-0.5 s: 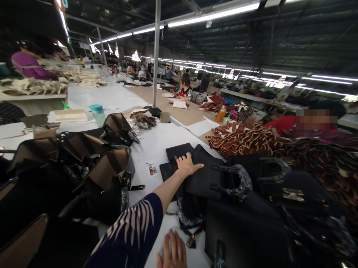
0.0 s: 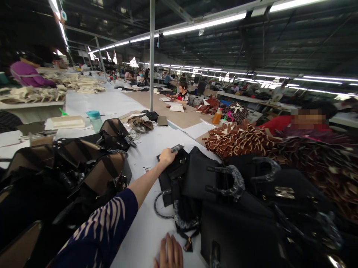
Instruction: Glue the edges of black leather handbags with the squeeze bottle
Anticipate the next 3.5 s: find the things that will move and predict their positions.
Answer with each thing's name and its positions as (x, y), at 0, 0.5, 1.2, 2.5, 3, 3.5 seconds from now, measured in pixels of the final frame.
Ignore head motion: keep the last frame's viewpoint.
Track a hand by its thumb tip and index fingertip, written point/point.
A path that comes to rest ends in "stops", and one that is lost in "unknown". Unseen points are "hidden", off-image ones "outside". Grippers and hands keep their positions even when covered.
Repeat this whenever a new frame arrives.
black handbag with wrapped handles: (176, 165) (166, 141) hidden hidden hidden hidden
black handbag with wrapped handles: (170, 188) (170, 188) (170, 188) (173, 180) (177, 175) (174, 181)
left hand: (177, 152)/(174, 156) (158, 111)/(156, 116) unknown

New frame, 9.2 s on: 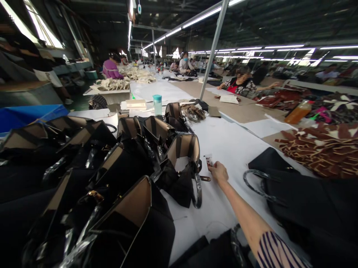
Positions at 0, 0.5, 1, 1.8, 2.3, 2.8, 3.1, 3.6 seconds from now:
small white and red sachet: (209, 162) (222, 165) (246, 257) hidden hidden hidden hidden hidden
right hand: (210, 165)/(213, 166) (223, 163)/(222, 164) (252, 267)/(245, 257) unknown

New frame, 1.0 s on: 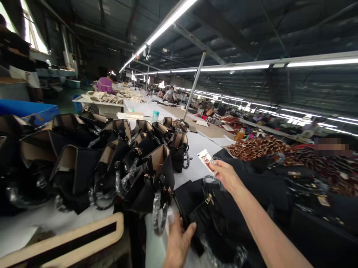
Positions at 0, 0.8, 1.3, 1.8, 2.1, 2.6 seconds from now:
small white and red sachet: (208, 162) outside outside outside outside outside
left hand: (195, 223)/(189, 216) outside outside outside outside outside
right hand: (209, 162)/(207, 164) outside outside outside outside outside

